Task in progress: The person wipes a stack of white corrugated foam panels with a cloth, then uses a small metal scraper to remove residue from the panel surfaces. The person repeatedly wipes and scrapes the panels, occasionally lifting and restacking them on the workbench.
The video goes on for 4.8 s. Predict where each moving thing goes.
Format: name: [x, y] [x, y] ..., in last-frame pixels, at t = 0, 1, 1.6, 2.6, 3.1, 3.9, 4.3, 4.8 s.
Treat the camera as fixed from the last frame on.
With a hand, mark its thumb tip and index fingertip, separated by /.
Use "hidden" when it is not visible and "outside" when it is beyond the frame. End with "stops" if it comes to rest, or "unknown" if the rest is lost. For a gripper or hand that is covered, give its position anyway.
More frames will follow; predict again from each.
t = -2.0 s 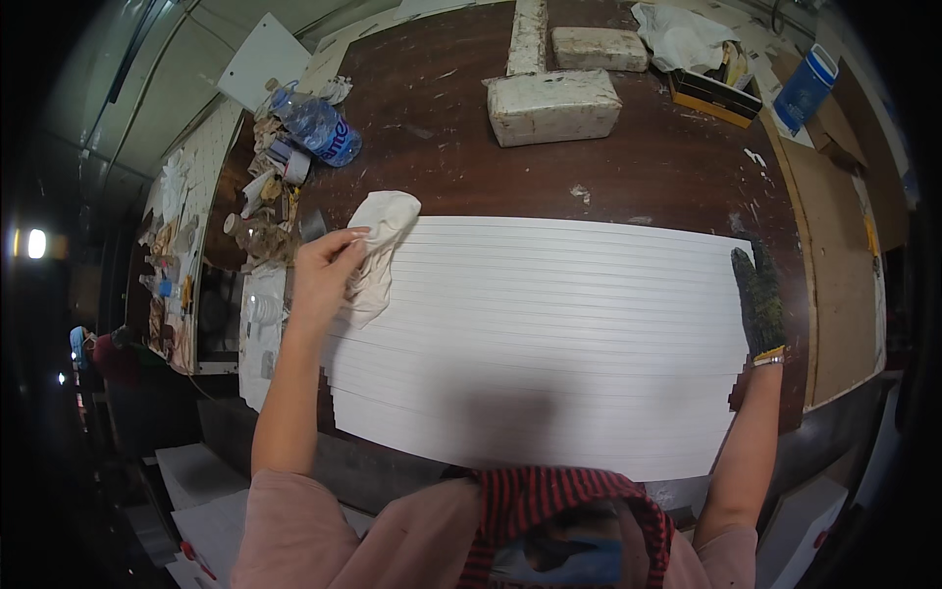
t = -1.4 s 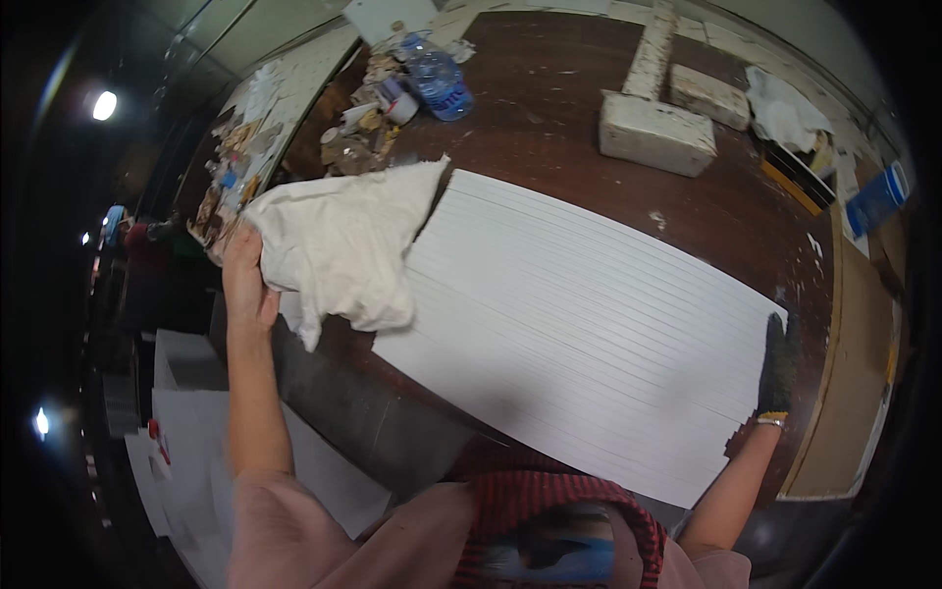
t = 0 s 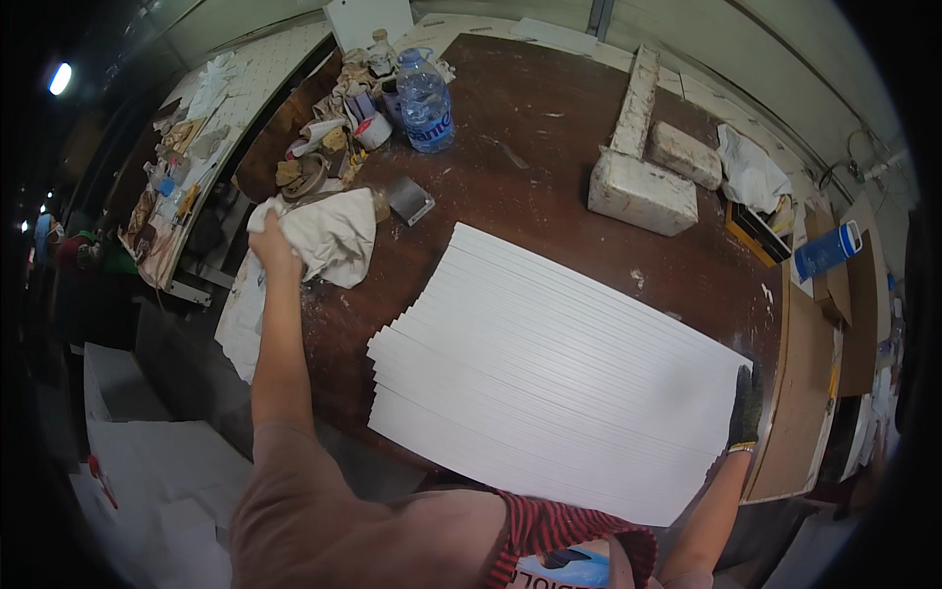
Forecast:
white wiping cloth: [330, 236] [343, 234] [427, 282] [468, 269] [439, 243] [584, 325] [679, 425] [483, 285]
narrow stack of white panels: [596, 317] [588, 323] [581, 321] [578, 322] [574, 318] [653, 349] [603, 319] [620, 322]
small bottle of amber liquid: hidden [348, 191] [351, 210] stops
left hand: [275, 207]/[276, 204] [332, 190]/[322, 189] [462, 315]/[490, 304] [500, 313]/[530, 312] [456, 285]/[484, 283] [608, 435]/[652, 384] [658, 525]/[687, 518] [450, 313]/[462, 299]
right hand: [739, 376]/[749, 361] [743, 371]/[748, 362] [739, 372]/[743, 365] [737, 377]/[745, 357] [739, 375]/[745, 360] [720, 384]/[724, 356] [725, 358]/[730, 339] [726, 359]/[731, 339]

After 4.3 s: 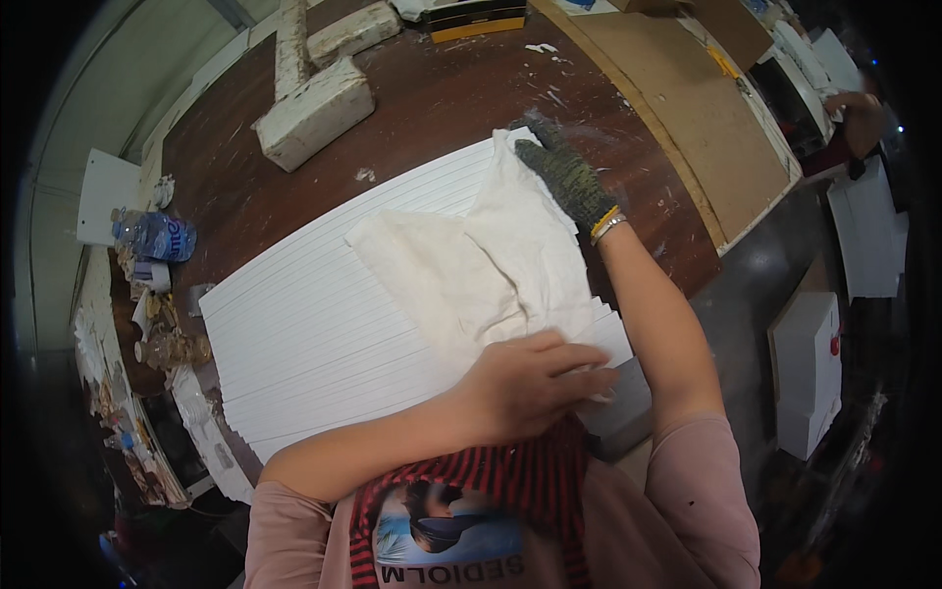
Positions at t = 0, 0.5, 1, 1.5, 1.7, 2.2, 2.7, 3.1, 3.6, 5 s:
white wiping cloth: [486, 272] [225, 330] [428, 465] [435, 461] [409, 479] [376, 321] [399, 282] [237, 380] [245, 402] [226, 359]
narrow stack of white panels: [353, 243] [379, 226] [368, 229] [369, 235] [368, 235] [363, 234] [366, 237] [379, 229] [343, 239] [340, 240]
left hand: [573, 391]/[607, 359] [224, 368]/[223, 352] [424, 435]/[433, 431] [436, 440]/[447, 426] [413, 468]/[414, 449] [370, 353]/[353, 318] [425, 336]/[410, 286] [266, 391]/[260, 370] [232, 401]/[246, 380] [227, 384]/[235, 365]
right hand: [517, 150]/[516, 126] [523, 148]/[517, 125] [534, 146]/[527, 119] [536, 152]/[530, 120] [533, 152]/[527, 123] [544, 147]/[533, 122] [553, 144]/[537, 124] [566, 151]/[550, 133] [611, 211]/[607, 197] [605, 200]/[600, 191]

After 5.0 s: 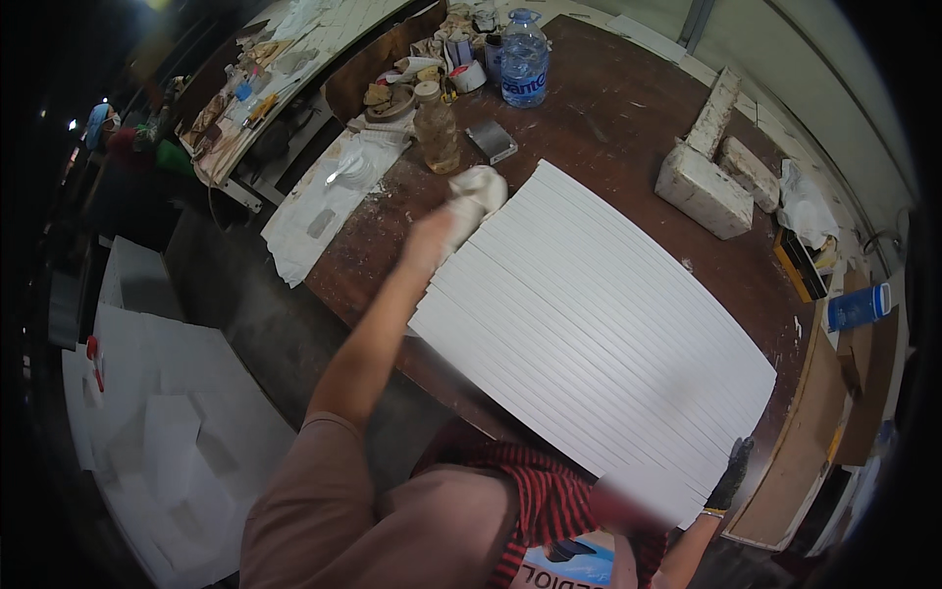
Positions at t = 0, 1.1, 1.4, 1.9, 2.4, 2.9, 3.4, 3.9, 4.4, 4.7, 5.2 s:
white wiping cloth: [471, 203] [483, 156] [440, 229] [437, 236] [430, 167] [406, 209] [434, 165] [495, 180] [537, 194] [703, 320] [691, 337]
narrow stack of white panels: [648, 280] [631, 289] [630, 284] [639, 281] [637, 286] [629, 288] [630, 290] [628, 289] [632, 293] [607, 273] [618, 267]
small bottle of amber liquid: [437, 133] [437, 133] [437, 133] [437, 133] [430, 138] [424, 143] [434, 141] [444, 138] [456, 134] stops
left hand: [446, 214]/[466, 214] [523, 190]/[534, 173] [430, 212]/[441, 210] [415, 217]/[421, 215] [446, 95]/[428, 84] [365, 153]/[373, 155] [418, 98]/[417, 80] [495, 226]/[511, 209] [601, 262]/[607, 212] [713, 429]/[743, 391] [676, 434]/[703, 396]
right hand: [732, 438]/[731, 430] [755, 366]/[764, 362] [761, 363]/[764, 364] [766, 363]/[769, 361] [763, 363]/[767, 362] [763, 365]/[765, 366] [763, 365]/[766, 366] [761, 363]/[766, 364] [760, 360]/[764, 363] [760, 364]/[762, 360] [760, 367]/[760, 356]

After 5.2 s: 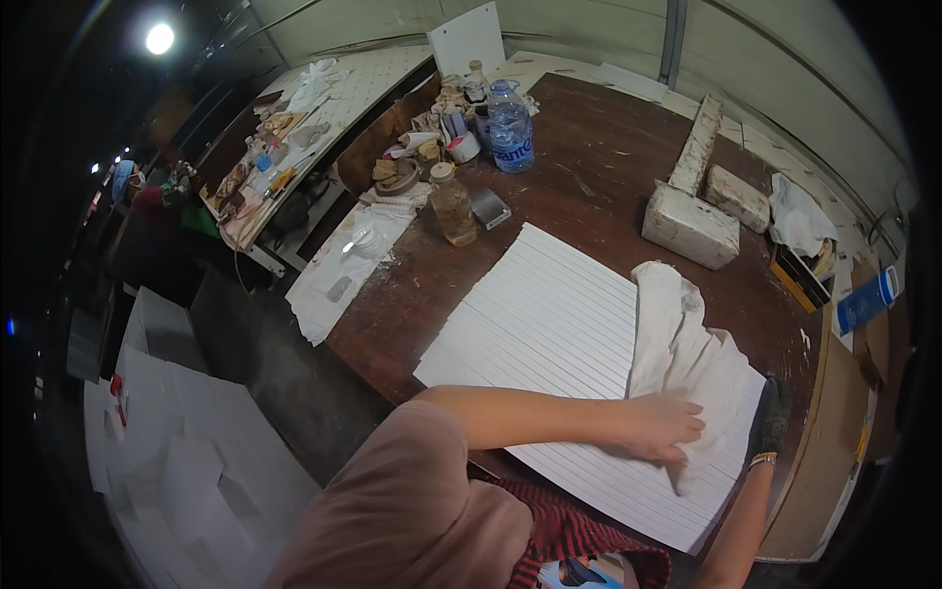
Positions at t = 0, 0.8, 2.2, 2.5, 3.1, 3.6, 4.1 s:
white wiping cloth: [684, 368] [638, 315] [603, 462] [587, 455] [455, 315] [505, 234] [493, 228]
narrow stack of white panels: [618, 312] [681, 360] [640, 325] [630, 320] [637, 321] [640, 330] [640, 340]
wide stack of white panels: [567, 398] [567, 398] [567, 398] [567, 398] [567, 398] [567, 398] [601, 426]
left hand: [676, 463]/[704, 423] [648, 389]/[660, 343] [588, 442]/[621, 405] [552, 440]/[577, 409] [489, 313]/[494, 296] [516, 257]/[517, 235] [476, 232]/[482, 236]
right hand: [768, 386]/[768, 376] [759, 403]/[763, 380] [760, 374]/[768, 365] [761, 389]/[764, 367] [765, 381]/[767, 367] [764, 392]/[771, 378] [772, 398]/[763, 379]

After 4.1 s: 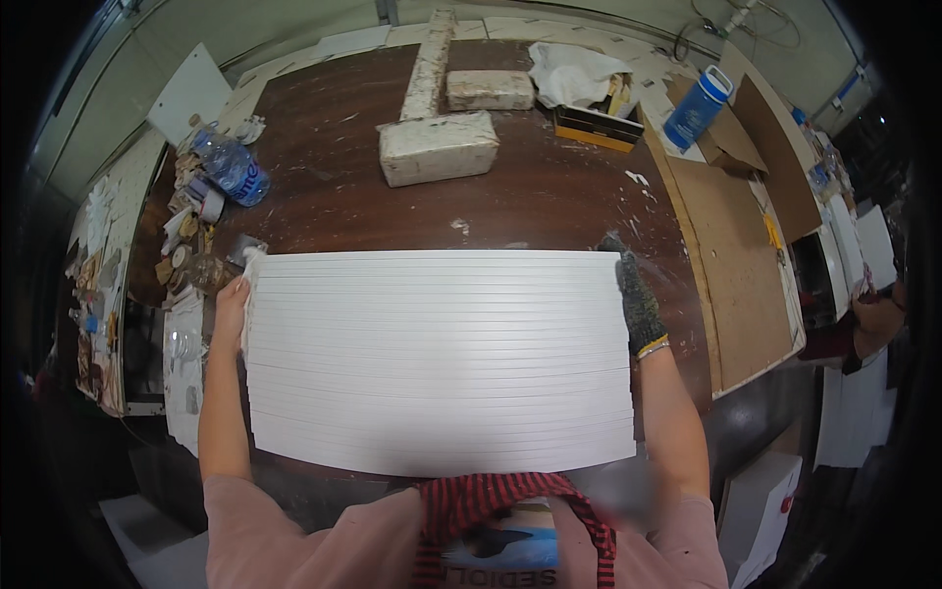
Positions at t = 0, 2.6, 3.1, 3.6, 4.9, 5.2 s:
white wiping cloth: [252, 272] [261, 305] stops
narrow stack of white panels: [439, 287] [459, 300] [463, 305] hidden [462, 299] [464, 298]
wide stack of white panels: [442, 395] [429, 410] stops
left hand: [248, 281]/[257, 280] [321, 238]/[341, 294] [322, 246]/[341, 289] [323, 245]/[334, 235] [335, 267]/[345, 253] [335, 267]/[344, 253]

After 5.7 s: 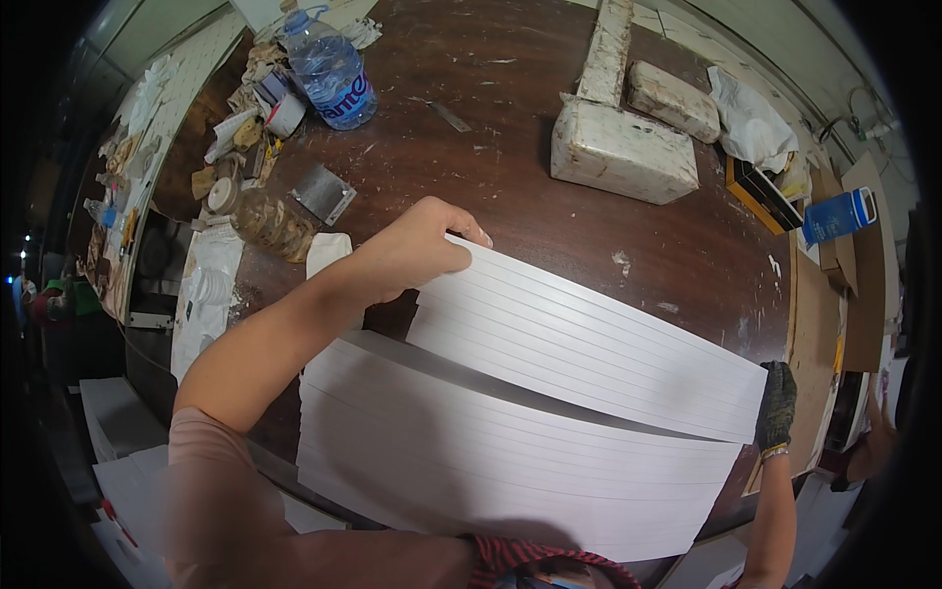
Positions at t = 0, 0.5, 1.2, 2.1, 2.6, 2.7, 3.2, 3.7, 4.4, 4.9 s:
narrow stack of white panels: [589, 343] [589, 346] [599, 343] [585, 328] [607, 339] [608, 340] [610, 338] [605, 332] [594, 301] [625, 349]
left hand: [467, 267]/[480, 257] [475, 262]/[480, 258] [481, 277]/[482, 254] [411, 230]/[435, 212] [479, 310]/[485, 232] [483, 317]/[496, 237] [489, 314]/[499, 235] [441, 243]/[467, 222] [392, 226]/[400, 248] [399, 192]/[412, 210]
right hand: [768, 383]/[769, 364] [769, 378]/[769, 363] [766, 365]/[766, 359] [767, 357]/[763, 361] [770, 353]/[769, 351] [769, 353]/[767, 351] [769, 354]/[767, 352] [767, 354]/[770, 345] [766, 360]/[769, 338] [777, 351]/[764, 352]

